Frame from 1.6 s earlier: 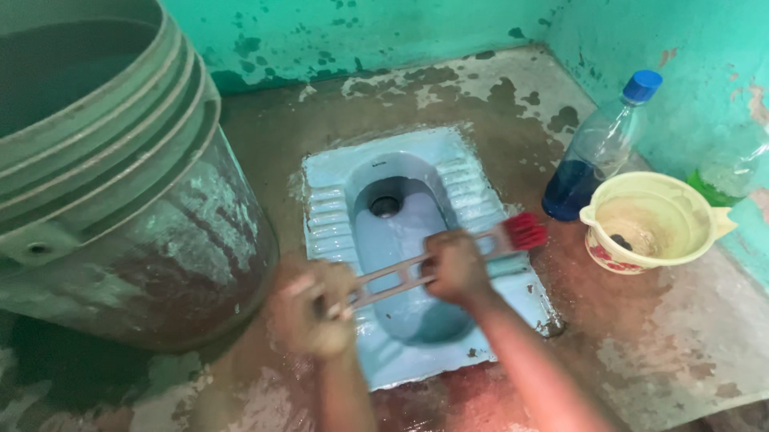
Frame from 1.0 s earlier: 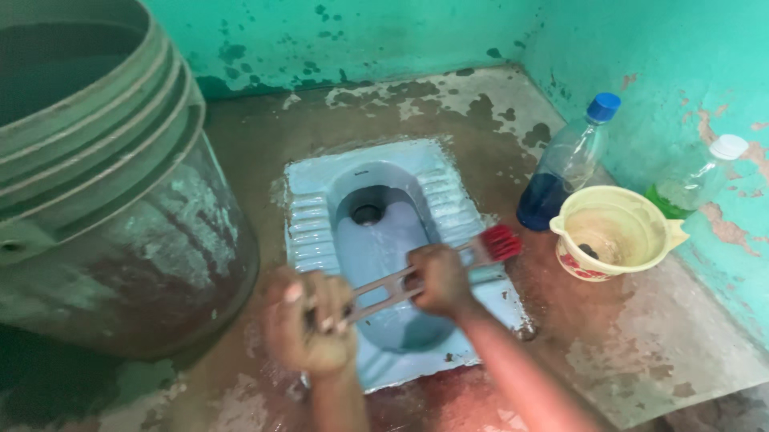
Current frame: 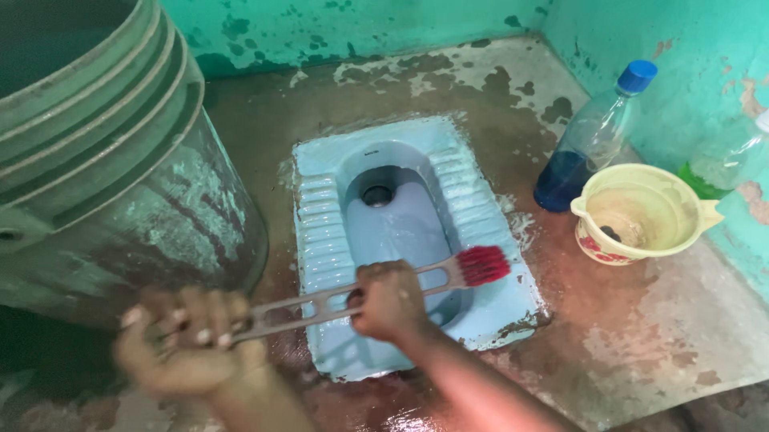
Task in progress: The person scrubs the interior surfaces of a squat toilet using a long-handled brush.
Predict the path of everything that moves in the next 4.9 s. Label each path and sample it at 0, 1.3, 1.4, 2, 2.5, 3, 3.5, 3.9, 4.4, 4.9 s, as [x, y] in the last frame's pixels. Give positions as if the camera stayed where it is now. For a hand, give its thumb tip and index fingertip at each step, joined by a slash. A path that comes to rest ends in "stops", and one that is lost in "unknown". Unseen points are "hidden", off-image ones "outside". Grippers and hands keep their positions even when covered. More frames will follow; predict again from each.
long-handled toilet brush with red bristles: [375, 294] [401, 315] [398, 318] [394, 321] [420, 294] [456, 268] [379, 308] [399, 286] [406, 272] [402, 280]
left hand: [126, 314]/[177, 322] [203, 271]/[216, 276] [215, 270]/[223, 271] [195, 299]/[197, 294] [257, 260]/[253, 267] [321, 250]/[315, 265] [167, 376]/[168, 363] [204, 330]/[221, 342] [242, 297]/[239, 291] [232, 301]/[232, 320]
right hand: [357, 298]/[365, 294] [376, 317]/[381, 314] [379, 320]/[384, 314] [376, 320]/[382, 318] [403, 292]/[408, 291] [435, 268]/[442, 268] [363, 313]/[370, 308] [389, 289]/[392, 284] [392, 280]/[397, 275] [385, 286]/[390, 284]

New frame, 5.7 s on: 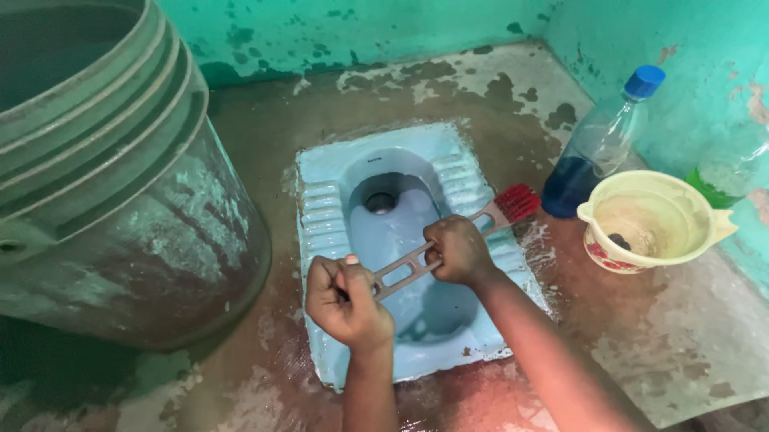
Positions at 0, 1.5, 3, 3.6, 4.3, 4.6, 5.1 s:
long-handled toilet brush with red bristles: [447, 244] [453, 238] [471, 250] [461, 239] [468, 255] [454, 216] [459, 220]
left hand: [347, 258]/[346, 281] [418, 269]/[402, 305] [432, 286]/[409, 327] [414, 280]/[397, 318] [525, 364]/[485, 362] [439, 250]/[418, 279] [455, 250]/[433, 277]
right hand: [431, 250]/[436, 246] [434, 254]/[433, 244] [441, 270]/[453, 262] [432, 281]/[441, 239] [430, 278]/[451, 281] [421, 245]/[435, 237] [427, 243]/[437, 238]

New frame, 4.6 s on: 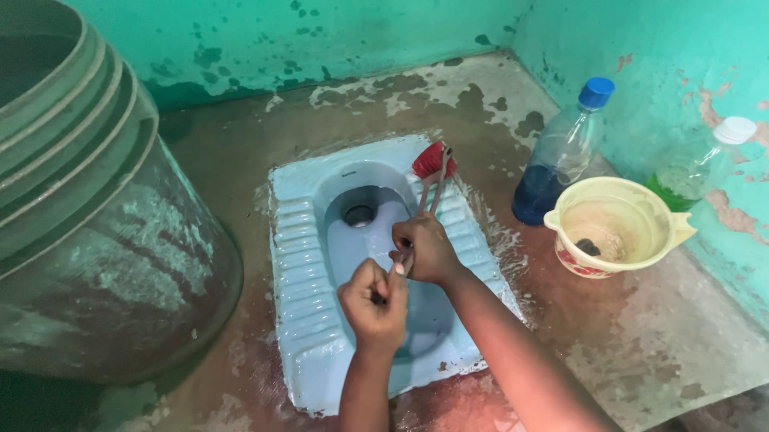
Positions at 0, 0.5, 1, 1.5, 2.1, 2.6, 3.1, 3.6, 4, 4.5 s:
long-handled toilet brush with red bristles: [421, 228] [425, 232] [421, 232] [419, 233] [406, 239] [394, 245] [389, 253] [397, 264] [391, 260] [402, 268]
left hand: [401, 264]/[382, 294] [418, 263]/[396, 292] [398, 258]/[378, 292] [421, 267]/[400, 294] [390, 275]/[367, 310] [351, 276]/[334, 310] [356, 283]/[332, 323] [378, 298]/[349, 342] [334, 278]/[316, 318] [373, 298]/[343, 344]
right hand: [392, 257]/[406, 249] [397, 256]/[408, 250] [390, 250]/[401, 247] [391, 252]/[405, 250] [380, 257]/[393, 258] [361, 261]/[376, 265] [358, 272]/[375, 276] [371, 283]/[387, 287] [363, 276]/[375, 278] [369, 286]/[384, 294]

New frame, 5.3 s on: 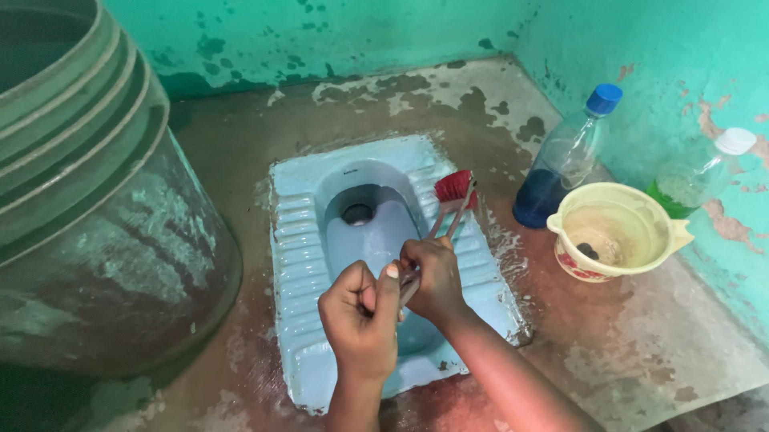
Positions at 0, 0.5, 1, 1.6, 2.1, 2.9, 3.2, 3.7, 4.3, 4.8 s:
long-handled toilet brush with red bristles: [430, 251] [443, 250] [449, 253] [426, 260] [428, 270] [451, 261] [425, 274] [417, 284] [431, 282] [435, 290]
left hand: [395, 263]/[375, 304] [384, 264]/[371, 304] [348, 288]/[345, 326] [227, 299]/[301, 318] [253, 317]/[297, 338] [353, 309]/[364, 333] [234, 318]/[275, 341] [238, 332]/[276, 349] [254, 308]/[286, 321] [229, 309]/[264, 325]
right hand: [391, 266]/[407, 270] [401, 269]/[415, 270] [418, 273]/[419, 261] [407, 284]/[410, 256] [402, 264]/[411, 266] [423, 255]/[430, 256] [396, 271]/[403, 268] [396, 279]/[400, 277] [408, 274]/[412, 276] [414, 284]/[417, 280]

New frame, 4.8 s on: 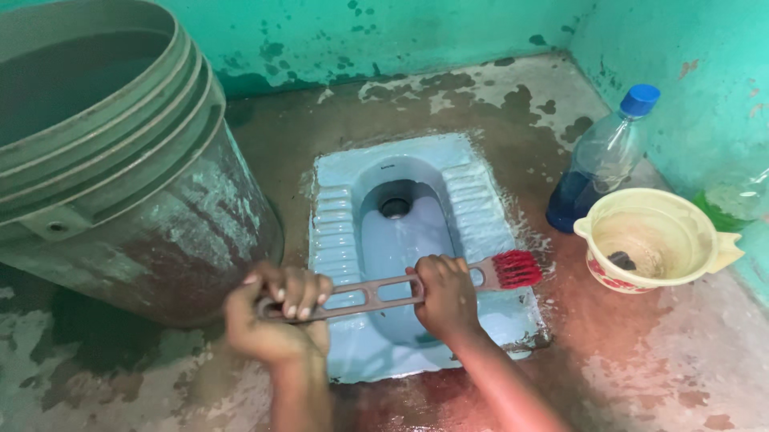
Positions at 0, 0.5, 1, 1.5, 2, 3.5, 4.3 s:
long-handled toilet brush with red bristles: [427, 286] [415, 303] [419, 294] [419, 284] [426, 283] [397, 255] [426, 236]
left hand: [237, 281]/[266, 299] [186, 292]/[233, 304] [202, 293]/[247, 306] [234, 301]/[269, 324] [272, 321]/[291, 339] [294, 293]/[307, 321] [385, 270]/[384, 295]
right hand: [415, 279]/[418, 276] [407, 295]/[402, 291] [413, 285]/[410, 286] [411, 276]/[406, 277] [409, 275]/[413, 276] [394, 255]/[394, 252] [396, 243]/[416, 247]

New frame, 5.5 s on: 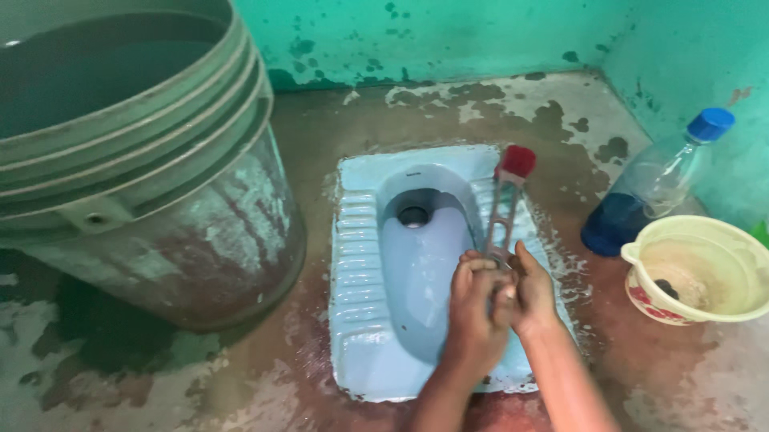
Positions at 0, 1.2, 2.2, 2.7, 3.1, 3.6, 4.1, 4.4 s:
long-handled toilet brush with red bristles: [500, 235] [525, 224] [404, 237] [463, 235] [456, 233] [450, 228] [437, 244] [445, 230]
left hand: [509, 290]/[501, 277] [474, 277]/[449, 256] [452, 272]/[456, 267] [440, 268]/[440, 273] stops
right hand: [512, 249]/[486, 251] [526, 252]/[520, 241] [426, 257]/[422, 235] [468, 262]/[463, 245] [464, 263]/[459, 244] [462, 252]/[459, 236] [462, 268]/[460, 248] [458, 255]/[458, 237]

